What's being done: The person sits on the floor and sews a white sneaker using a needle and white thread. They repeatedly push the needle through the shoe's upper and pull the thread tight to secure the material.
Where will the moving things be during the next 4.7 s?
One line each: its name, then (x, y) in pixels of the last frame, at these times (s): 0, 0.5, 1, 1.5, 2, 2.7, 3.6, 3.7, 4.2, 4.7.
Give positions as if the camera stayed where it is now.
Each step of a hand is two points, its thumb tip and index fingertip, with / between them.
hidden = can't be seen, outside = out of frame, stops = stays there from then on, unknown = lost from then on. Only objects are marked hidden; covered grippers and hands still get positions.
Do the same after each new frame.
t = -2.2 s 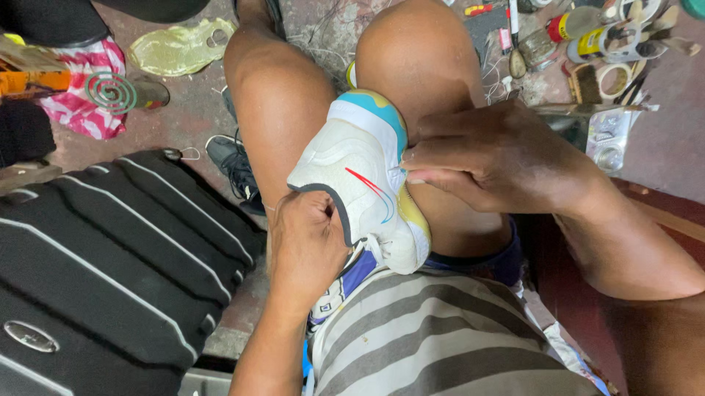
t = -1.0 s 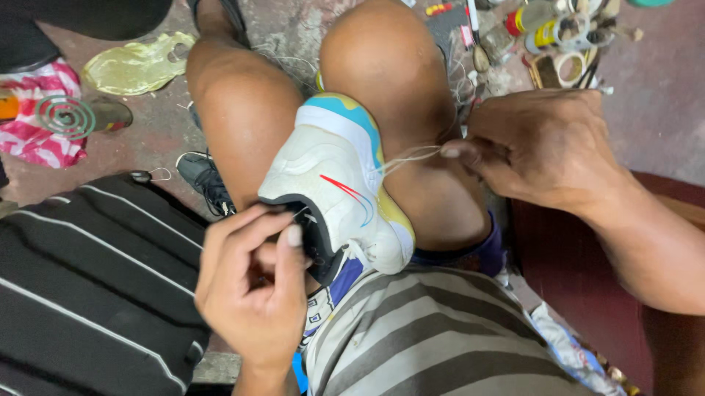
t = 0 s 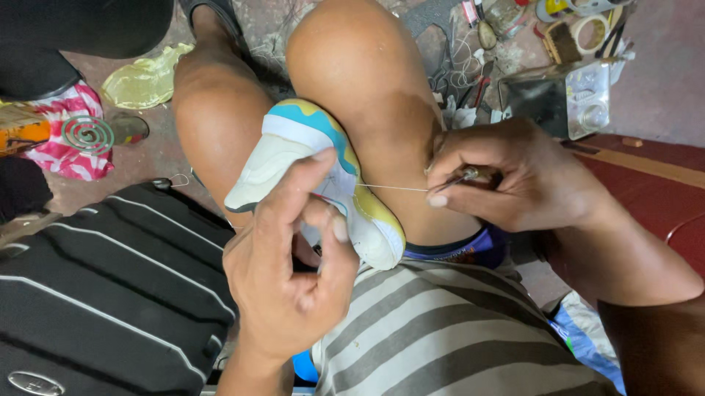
white sneaker with teal and yellow sole: (317, 174) (304, 171) (304, 172) (317, 180) (309, 183) (319, 181) (297, 188) (295, 189) (314, 184) (329, 176)
wooden-handled sewing awl: (468, 176) (351, 190) (395, 177) (448, 162) (383, 174) (427, 180) (344, 187) (340, 193) (443, 109) (423, 176)
white thread: (391, 188) (349, 204) (389, 137) (383, 167) (258, 213) (385, 133) (376, 114) (375, 121) (382, 145) (405, 134)
left hand: (338, 213)/(321, 148) (398, 214)/(325, 116) (406, 218)/(320, 106) (289, 238)/(288, 215) (228, 229)/(219, 270) (304, 213)/(291, 219) (321, 206)/(297, 192) (316, 208)/(300, 199) (186, 236)/(182, 220) (323, 200)/(326, 196)
right hand: (437, 199)/(442, 187) (360, 188)/(367, 177) (616, 32)/outside (440, 161)/(411, 130) (341, 218)/(347, 144) (406, 218)/(383, 103) (296, 168)/(320, 175) (295, 172)/(317, 178) (433, 107)/(428, 96) (396, 173)/(382, 155)

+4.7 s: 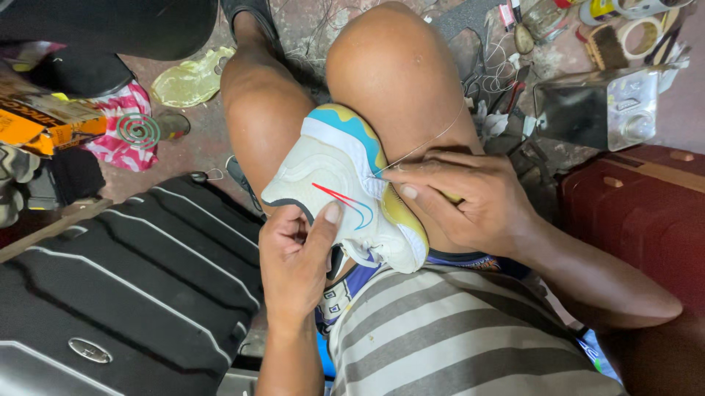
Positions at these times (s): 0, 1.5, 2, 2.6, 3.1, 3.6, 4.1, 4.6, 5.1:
white sneaker with teal and yellow sole: (342, 187) (318, 192) (333, 200) (348, 206) (337, 198) (345, 198) (342, 202) (323, 183) (319, 191)
wooden-handled sewing awl: (435, 190) hidden (394, 172) hidden hidden hidden (487, 138) (478, 179) (492, 195)
white thread: (419, 148) (419, 148) (277, 264) hidden hidden (264, 229) (414, 153) (407, 168) (429, 199)
left hand: (336, 208)/(340, 203) (316, 222)/(320, 212) (247, 285)/(259, 284) (318, 214)/(333, 213) (334, 213)/(351, 211) (325, 219)/(324, 232) (326, 243)/(323, 238) (398, 214)/(391, 199) (369, 237)/(366, 160)
right hand: (408, 186)/(394, 168) (363, 180)/(369, 166) (393, 178)/(393, 165) (381, 197)/(386, 179) (380, 195)/(380, 180) (382, 201)/(393, 185) (435, 151)/(493, 137) (424, 193)/(464, 173) (455, 213)/(460, 200)

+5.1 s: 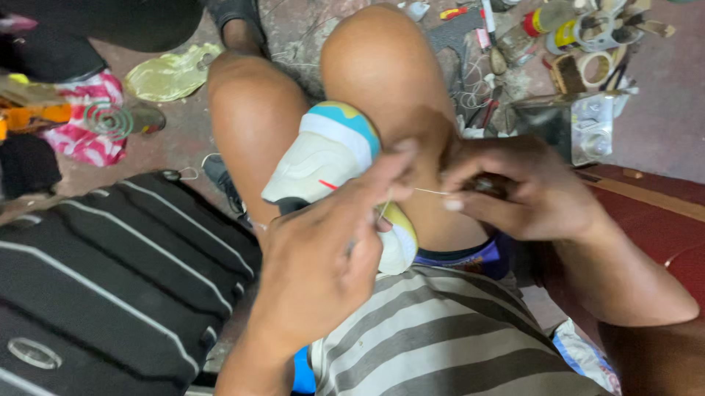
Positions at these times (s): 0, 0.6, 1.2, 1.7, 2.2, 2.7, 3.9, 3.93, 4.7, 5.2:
white sneaker with teal and yellow sole: (328, 171) (288, 170) (314, 161) (303, 187) (303, 185) (323, 184) (316, 180) (320, 181) (338, 187) (338, 184)
wooden-handled sewing awl: (485, 187) (556, 41) (404, 176) (386, 177) (385, 169) (407, 173) (376, 176) (384, 170) (430, 187) (428, 189)
white thread: (424, 191) (412, 134) (372, 191) (414, 120) (242, 204) (447, 106) (398, 109) (402, 105) (406, 119) (406, 119)
left hand: (373, 220)/(378, 140) (388, 219)/(331, 110) (345, 212)/(335, 156) (297, 219)/(284, 239) (240, 220)/(240, 207) (299, 206)/(292, 222) (302, 227)/(304, 221) (285, 226)/(290, 221) (341, 207)/(342, 209) (344, 210)/(346, 212)
right hand: (449, 205)/(454, 191) (527, 58)/(528, 35) (397, 176)/(395, 146) (345, 221)/(359, 140) (349, 211)/(355, 129) (376, 208)/(378, 123) (334, 163)/(346, 164) (347, 155)/(356, 157) (403, 183)/(388, 165) (403, 183)/(388, 164)

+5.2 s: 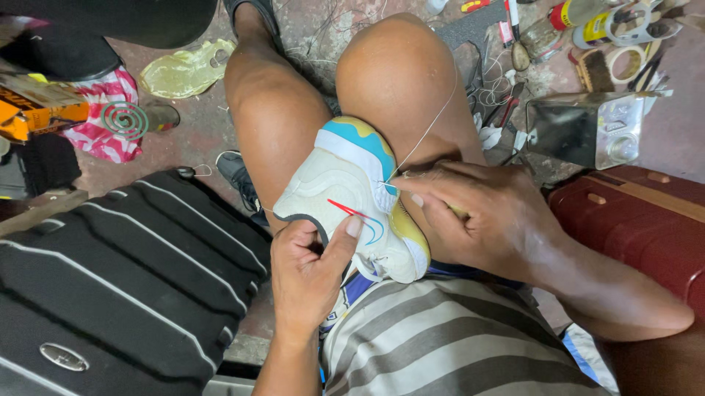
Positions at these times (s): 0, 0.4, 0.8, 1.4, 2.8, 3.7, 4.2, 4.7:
white sneaker with teal and yellow sole: (350, 198) (344, 201) (340, 203) (355, 202) (348, 198) (324, 210) (328, 168) (367, 194)
wooden-handled sewing awl: (446, 205) (411, 190) (394, 183) (445, 169) hidden (477, 172) (417, 175) (440, 174)
white thread: (424, 134) (424, 134) (424, 134) (228, 296) (423, 126) (385, 175) (406, 169) (399, 184)
left hand: (356, 222)/(358, 222) (359, 223)/(358, 237) (357, 226)/(351, 227) (216, 298)/(232, 295) (326, 219)/(327, 236) (301, 247)/(279, 237) (394, 194)/(385, 185) (353, 205)/(339, 179)
right hand: (419, 197)/(404, 178) (405, 187)/(401, 179) (375, 187)/(388, 176) (412, 173)/(415, 162) (398, 196)/(394, 183) (429, 183)/(475, 166) (421, 186)/(445, 163) (417, 185)/(426, 171)

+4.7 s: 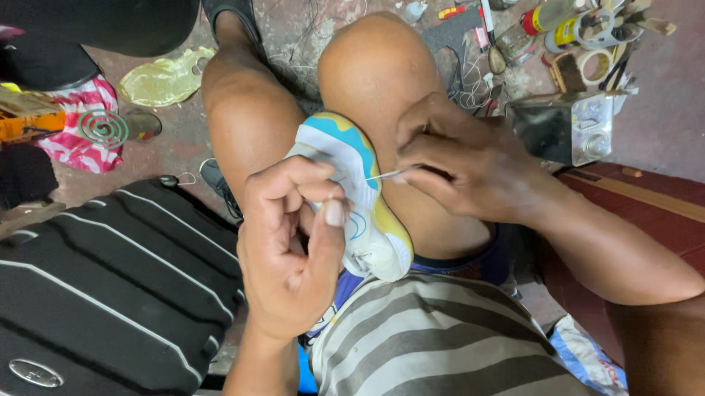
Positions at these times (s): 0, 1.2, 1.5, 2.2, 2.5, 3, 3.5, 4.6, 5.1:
white sneaker with teal and yellow sole: (347, 189) (333, 191) (326, 199) (312, 201) (321, 199) (325, 200) (300, 200) (336, 196) (349, 197)
wooden-handled sewing awl: (419, 171) (451, 170) (451, 174) (383, 173) (392, 175) (418, 173) (351, 183) (451, 169) (429, 193)
white thread: (377, 177) (387, 203) (393, 170) (245, 218) (248, 213) (389, 175) (390, 116) (418, 122) (418, 122)
left hand: (334, 201)/(319, 174) (398, 213)/(332, 108) (265, 246)/(274, 225) (197, 235)/(192, 246) (306, 226)/(299, 210) (282, 222)/(275, 256) (301, 221)/(298, 209) (326, 209)/(311, 225) (346, 217)/(342, 202)
right hand: (397, 182)/(405, 167) (456, 183)/(449, 142) (428, 174)/(405, 134) (337, 211)/(345, 138) (371, 225)/(362, 115) (387, 194)/(400, 164) (313, 183)/(328, 181) (406, 174)/(412, 165) (394, 200)/(413, 189)

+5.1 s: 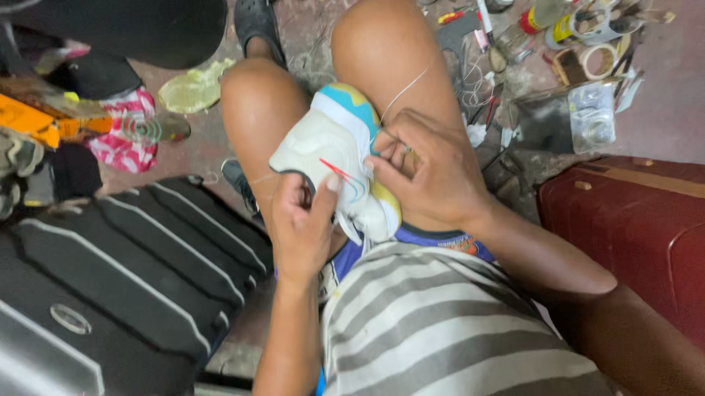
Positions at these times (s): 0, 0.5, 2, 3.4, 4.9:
white sneaker with teal and yellow sole: (333, 160) (325, 156) (320, 155) (336, 166) (305, 161)
wooden-handled sewing awl: (403, 154) (404, 144) hidden (369, 135) (430, 117)
white thread: (403, 92) (403, 92) (403, 92) (257, 205) (368, 134)
left hand: (334, 183)/(332, 172) (329, 177)/(334, 168) (324, 178)/(337, 177) (320, 189)/(342, 192) (263, 201)/(255, 185)
right hand: (372, 162)/(388, 150) (394, 147)/(390, 132) (367, 139)/(372, 132) (373, 153)/(384, 131) (403, 133)/(441, 110)

